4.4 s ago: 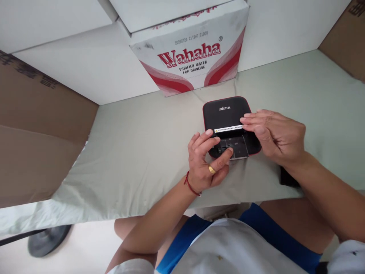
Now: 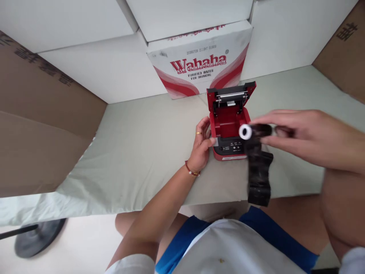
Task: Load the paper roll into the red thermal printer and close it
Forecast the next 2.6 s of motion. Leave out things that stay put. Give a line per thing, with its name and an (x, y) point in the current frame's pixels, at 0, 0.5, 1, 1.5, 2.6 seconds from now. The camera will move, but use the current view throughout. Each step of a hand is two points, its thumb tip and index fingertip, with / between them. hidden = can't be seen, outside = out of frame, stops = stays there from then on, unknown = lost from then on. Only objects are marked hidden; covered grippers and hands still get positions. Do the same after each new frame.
black paper roll: (256, 132) (229, 125) (229, 129) stops
left hand: (214, 140)/(208, 119) (233, 158)/(238, 145) (232, 158)/(240, 151) (233, 162)/(246, 153) (216, 144)/(199, 113)
right hand: (278, 143)/(267, 135) (235, 122)/(227, 117) (251, 70)/(240, 70) (253, 135)/(238, 124) (248, 158)/(237, 153)

